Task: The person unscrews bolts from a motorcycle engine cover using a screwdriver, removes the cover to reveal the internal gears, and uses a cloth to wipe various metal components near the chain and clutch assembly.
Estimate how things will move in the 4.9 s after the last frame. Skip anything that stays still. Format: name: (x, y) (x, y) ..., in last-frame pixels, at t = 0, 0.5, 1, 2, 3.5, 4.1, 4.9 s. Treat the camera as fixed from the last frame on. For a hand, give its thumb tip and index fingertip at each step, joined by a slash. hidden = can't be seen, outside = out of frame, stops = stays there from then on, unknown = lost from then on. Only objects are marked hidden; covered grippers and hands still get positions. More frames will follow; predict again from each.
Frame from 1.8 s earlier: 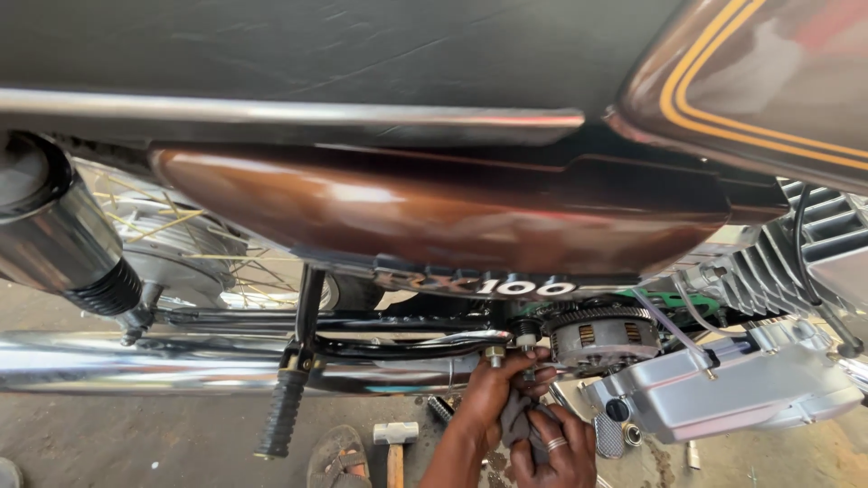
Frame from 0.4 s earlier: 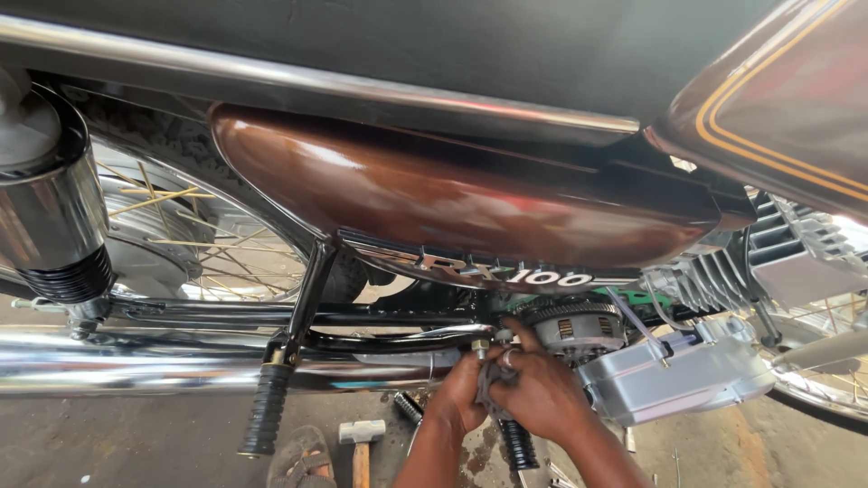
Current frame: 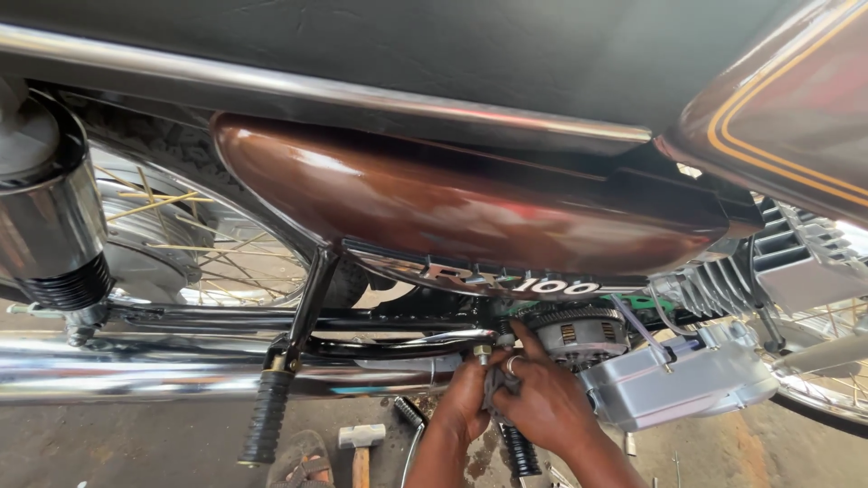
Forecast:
dark grey cloth rag: (496, 385) (493, 387) (485, 392) (487, 386) (497, 382) (496, 385) (516, 411)
left hand: (492, 354)/(514, 351) (492, 355)/(515, 350) (485, 351)/(508, 349) (483, 352)/(497, 342) (495, 353)/(489, 340) (482, 354)/(497, 345) (509, 350)/(511, 367)
right hand: (501, 392)/(505, 369) (501, 395)/(510, 373) (510, 394)/(507, 377) (517, 395)/(513, 380) (510, 398)/(510, 370) (507, 398)/(497, 359) (519, 449)/(528, 413)

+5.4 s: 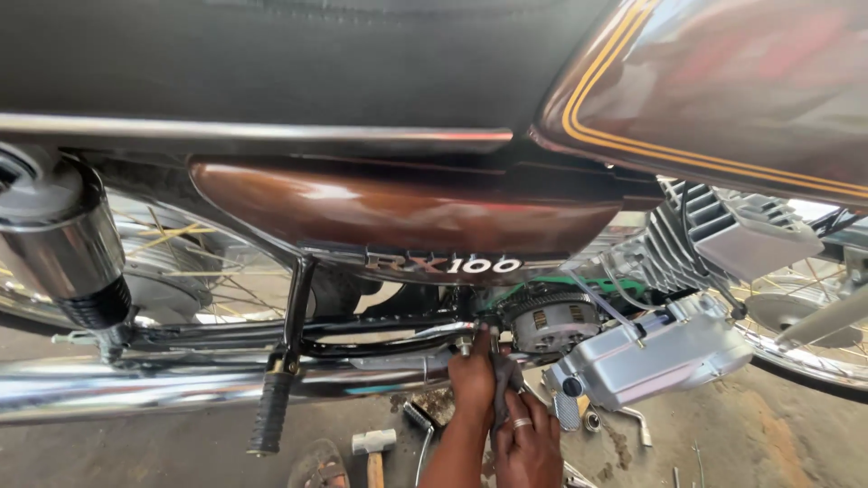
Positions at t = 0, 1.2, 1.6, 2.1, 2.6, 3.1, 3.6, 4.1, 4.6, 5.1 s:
dark grey cloth rag: (505, 389) (547, 444) outside outside outside (566, 456) (496, 433) (542, 481) (518, 455) (462, 354)
left hand: (488, 329)/(500, 345) (519, 378)/(490, 377) outside (542, 466)/(523, 439) outside outside/(562, 419) outside/(508, 433) outside (519, 418)/(506, 389) (473, 338)/(455, 328)
right hand: (510, 425)/(511, 393) (579, 424)/(585, 406) outside outside outside/(541, 483) (543, 440)/(540, 413) outside/(489, 470) (534, 438)/(518, 436) (549, 487)/(531, 412) (787, 396)/(781, 379)

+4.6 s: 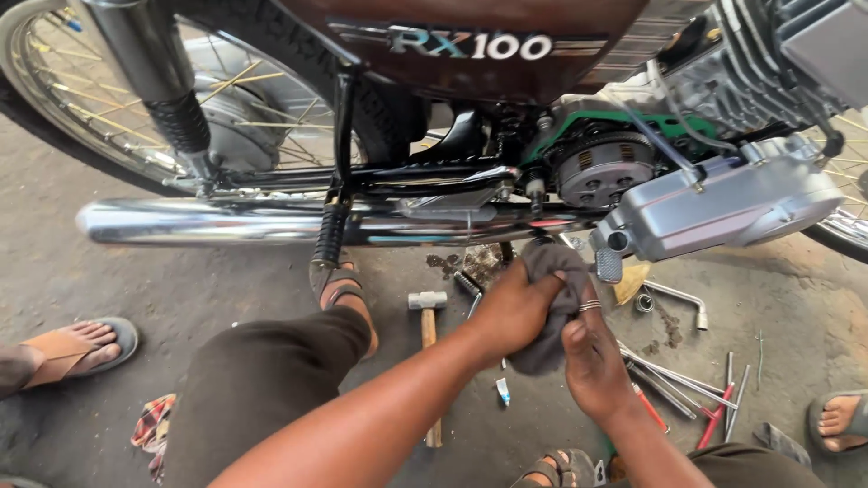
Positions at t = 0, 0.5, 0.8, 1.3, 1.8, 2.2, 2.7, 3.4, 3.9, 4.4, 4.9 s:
dark grey cloth rag: (549, 306) (485, 173) (477, 222) (434, 282) (456, 300) (511, 296) (764, 338) (566, 316) (490, 211) (514, 242) (511, 239)
pink-handled pliers: hidden hidden hidden outside outside (591, 475) (740, 425) (571, 440) (590, 296) (561, 239) (567, 241)
left hand: (554, 272)/(545, 250) (495, 148)/(479, 149) (499, 206)/(495, 179) (442, 251)/(448, 232) (472, 279)/(472, 260) (527, 288)/(525, 265) (786, 300)/(777, 247) (586, 301)/(585, 288) (490, 193)/(485, 185) (516, 248)/(506, 238) (512, 242)/(505, 234)
right hand: (575, 326)/(568, 268) outside outside/(859, 402) outside outside outside (718, 449)/(772, 473) outside/(530, 429) (583, 319)/(576, 309) (557, 259)/(551, 252) (565, 262)/(562, 248)

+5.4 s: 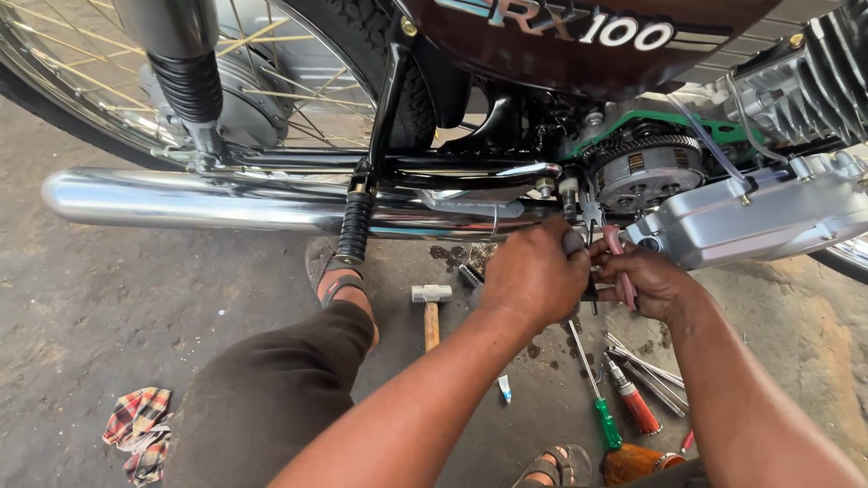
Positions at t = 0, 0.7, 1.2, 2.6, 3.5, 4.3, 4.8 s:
dark grey cloth rag: (575, 249) (576, 245) (525, 264) (559, 263) (559, 266) (577, 256) (580, 247)
pink-handled pliers: (604, 241) (612, 257) (562, 232) (632, 355) (591, 410) (547, 411) (519, 411)
left hand: (583, 254)/(566, 244) (577, 245)/(561, 233) (535, 237)/(518, 237) (570, 216)/(554, 221) (574, 214)/(556, 215) (578, 202)/(557, 215) (576, 194)/(555, 208)
right hand: (601, 272)/(587, 254) (620, 302)/(627, 295) (549, 248)/(524, 274) (668, 420)/(664, 388) (597, 412)/(611, 403) (580, 170)/(615, 131) (596, 172)/(703, 138)

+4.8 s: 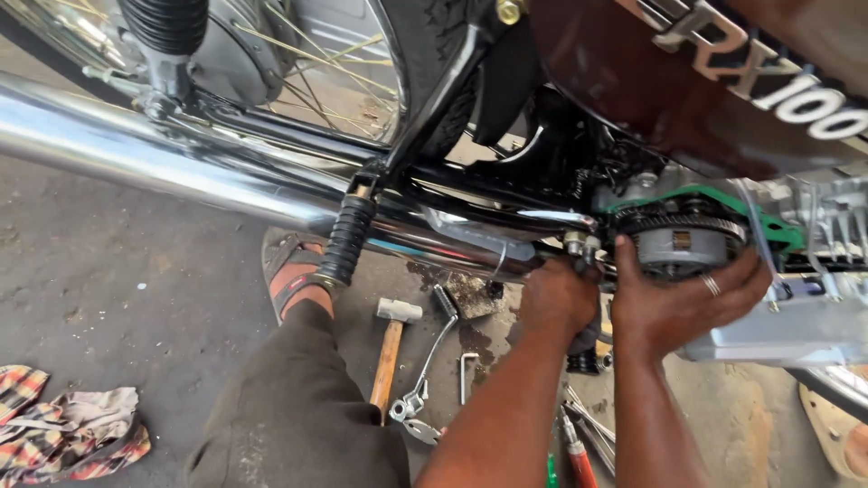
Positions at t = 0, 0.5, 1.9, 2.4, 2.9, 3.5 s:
dark grey cloth rag: (586, 325) (584, 327) (570, 335) (593, 417) (607, 419) (587, 406)
metal kick-start shaft with spring and gear: (591, 245) (590, 250) (584, 261) (654, 329) (665, 318) (643, 316)
left hand: (597, 269)/(565, 273) (595, 266)/(577, 265) (591, 277)/(577, 283) (645, 347)/(621, 362) (652, 339)/(642, 351) (635, 339)/(607, 347)
right hand: (623, 250)/(752, 253) (615, 256)/(751, 250) (605, 264)/(730, 244) (733, 339)/(867, 301) (754, 392)/(725, 371) (668, 274)/(665, 270)

